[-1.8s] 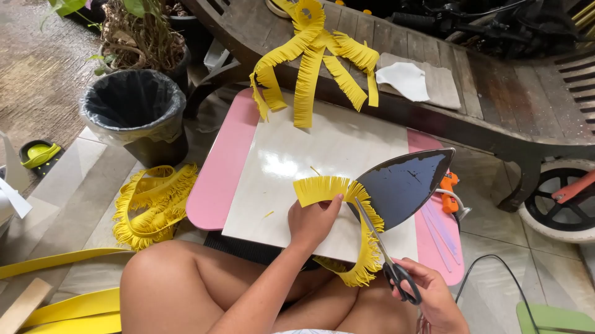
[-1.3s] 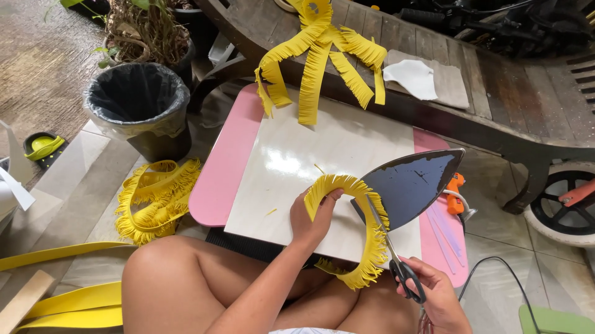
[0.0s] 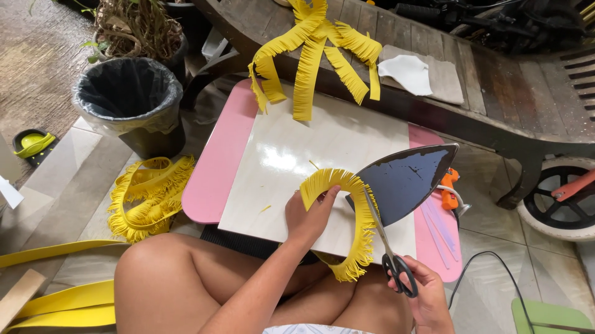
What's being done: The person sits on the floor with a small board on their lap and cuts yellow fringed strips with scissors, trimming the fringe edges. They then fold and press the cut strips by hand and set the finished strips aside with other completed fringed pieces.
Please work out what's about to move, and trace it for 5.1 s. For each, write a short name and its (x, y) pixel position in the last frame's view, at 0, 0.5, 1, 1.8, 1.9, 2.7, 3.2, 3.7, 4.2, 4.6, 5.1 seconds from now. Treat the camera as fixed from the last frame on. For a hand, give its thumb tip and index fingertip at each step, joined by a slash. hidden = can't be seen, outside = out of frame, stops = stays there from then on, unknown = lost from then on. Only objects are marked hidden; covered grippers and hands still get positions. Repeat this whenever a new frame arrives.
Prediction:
yellow fringed foam strip: (363, 215) (365, 215) (363, 210) (364, 214) (364, 214) (364, 221) (366, 219) (368, 220) (363, 231) (362, 237) (363, 240)
black-handled scissors: (389, 252) (389, 252) (389, 251) (387, 250) (387, 250) (386, 247) (385, 242) (386, 239) (385, 243) (391, 263) (401, 260)
left hand: (336, 189)/(328, 197) (333, 189)/(325, 192) (330, 183)/(327, 192) (339, 200)/(340, 196) (343, 204)/(338, 209) (354, 211)/(347, 214) (355, 213)/(345, 218) (361, 228)/(351, 230) (354, 243)/(350, 242) (350, 244)/(347, 243) (352, 248)/(347, 248)
right hand: (402, 275)/(397, 258) (405, 275)/(400, 258) (404, 276)/(400, 259) (401, 276)/(397, 260) (401, 276)/(397, 259) (397, 269)/(392, 258) (397, 265)/(394, 253) (399, 262)/(395, 251) (399, 267)/(394, 255) (405, 285)/(400, 280) (416, 278)/(411, 269)

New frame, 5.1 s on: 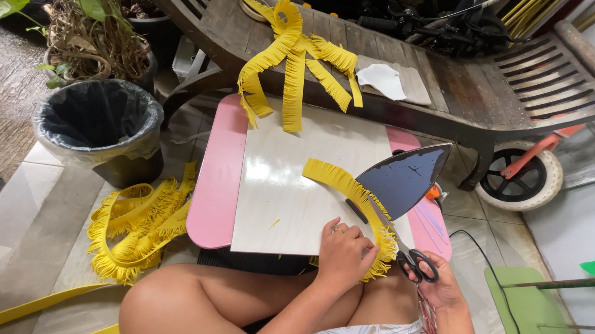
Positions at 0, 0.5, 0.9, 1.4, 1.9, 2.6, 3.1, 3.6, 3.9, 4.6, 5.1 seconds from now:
right hand: (421, 264)/(414, 256) (420, 268)/(416, 266) (433, 276)/(433, 280) (433, 273)/(429, 273) (434, 276)/(432, 277) (413, 262)/(409, 258) (415, 261)/(411, 259) (420, 262)/(412, 255) (414, 265)/(411, 262) (419, 264)/(415, 262) (421, 264)/(418, 263)

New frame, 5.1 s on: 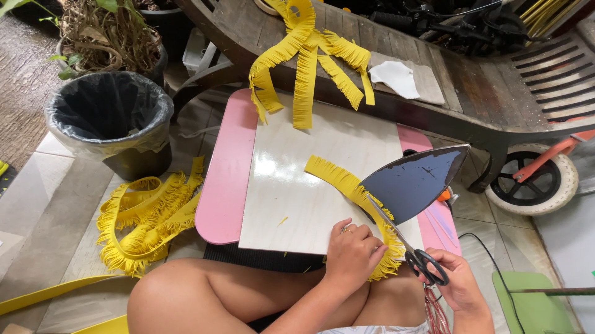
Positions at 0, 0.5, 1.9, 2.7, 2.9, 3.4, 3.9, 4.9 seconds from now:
yellow fringed foam strip: (390, 238) (388, 239) (389, 234) (391, 231) (389, 230) (386, 229) (388, 228) (382, 227)
black-handled scissors: (411, 250) (411, 251) (417, 253) (413, 253) (411, 256) (410, 254) (411, 253) (393, 237)
left hand: (382, 244)/(378, 246) (380, 242)/(378, 243) (380, 245)/(377, 238) (338, 186)/(333, 193) (342, 189)/(337, 182) (344, 191)/(360, 165) (344, 184)/(343, 177) (349, 184)/(344, 179)
right hand: (429, 266)/(426, 265) (430, 267)/(425, 264) (438, 268)/(434, 266) (431, 270)/(428, 267) (426, 271)/(424, 268) (425, 269)/(424, 268) (429, 268)/(427, 265) (411, 252)/(407, 249)

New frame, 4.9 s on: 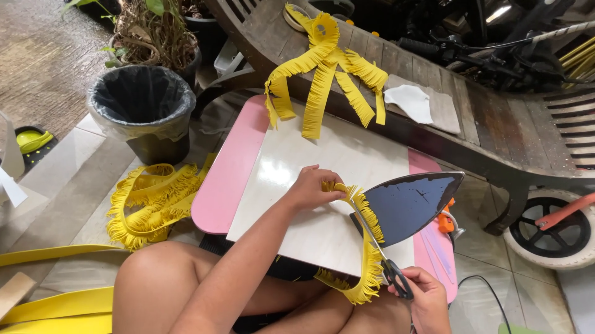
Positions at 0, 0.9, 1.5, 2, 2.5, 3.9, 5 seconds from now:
yellow fringed foam strip: (371, 245) (373, 245) (344, 244) (357, 272) (351, 310) (298, 277) (301, 235)
black-handled scissors: (384, 259) (395, 264) (432, 284) (418, 266) (409, 258) stops
left hand: (343, 197)/(340, 192) (343, 195)/(340, 191) (323, 194)/(327, 185) (341, 237)/(342, 214) (354, 330)/(361, 295) (308, 295)/(297, 284) (290, 240)/(290, 247)
right hand: (401, 279)/(398, 275) (413, 286)/(406, 282) (437, 309)/(442, 304) (419, 290)/(424, 287) outside/(339, 273) (328, 252)/(291, 259) (316, 253)/(310, 275)

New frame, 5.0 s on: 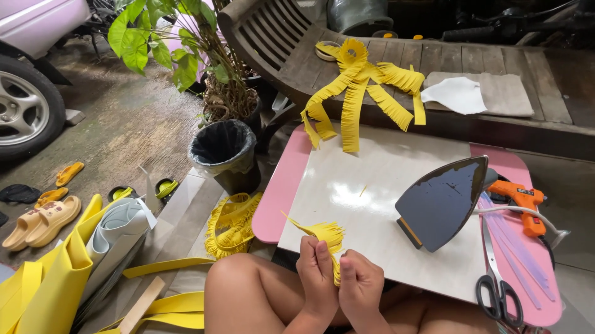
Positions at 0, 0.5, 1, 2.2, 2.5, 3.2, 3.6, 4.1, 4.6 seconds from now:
yellow fringed foam strip: (330, 243) (343, 235) (351, 241) (346, 242) (340, 250) (336, 258) (339, 249) (349, 252) (354, 257)
left hand: (320, 248)/(324, 255) (336, 243)/(331, 237) (348, 258)/(340, 265) (354, 260)/(343, 258) (317, 242)/(314, 241) (332, 263)/(324, 241) (327, 254)/(319, 244) (342, 269)/(340, 253) (343, 273)/(342, 255)
right hand: (341, 258)/(344, 281) (365, 248)/(351, 261) (353, 244)/(354, 257) (348, 255)/(351, 264) (369, 260)/(369, 229) (338, 258)/(341, 250) (337, 258)/(341, 252) (345, 263)/(349, 258) (346, 271)/(350, 261)

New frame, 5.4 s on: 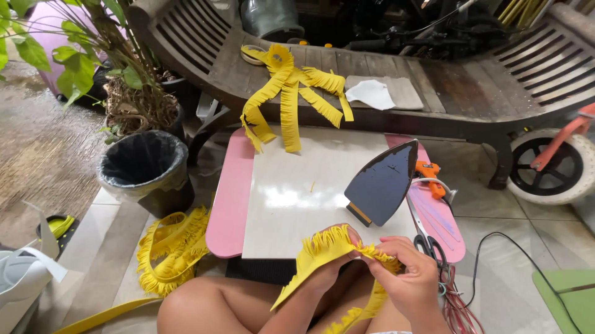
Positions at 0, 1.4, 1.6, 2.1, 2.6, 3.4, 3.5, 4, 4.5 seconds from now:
yellow fringed foam strip: (361, 250) (339, 247) (342, 246) (343, 241) (339, 238) (321, 235) (326, 235) (340, 230) (334, 239)
left hand: (360, 253)/(354, 249) (335, 249)/(335, 244) (334, 250)/(326, 240) (334, 253)/(331, 233) (331, 251)/(328, 237) (313, 247)/(310, 221) (313, 246)/(322, 232) (328, 247)/(310, 235) (325, 250)/(324, 234)
right hand: (369, 264)/(374, 258) (341, 259)/(352, 261) (346, 258)/(356, 256) (344, 263)/(363, 222) (345, 256)/(345, 249) (334, 254)/(332, 246) (338, 249)/(335, 242) (351, 236)/(348, 236) (337, 250)/(347, 244)

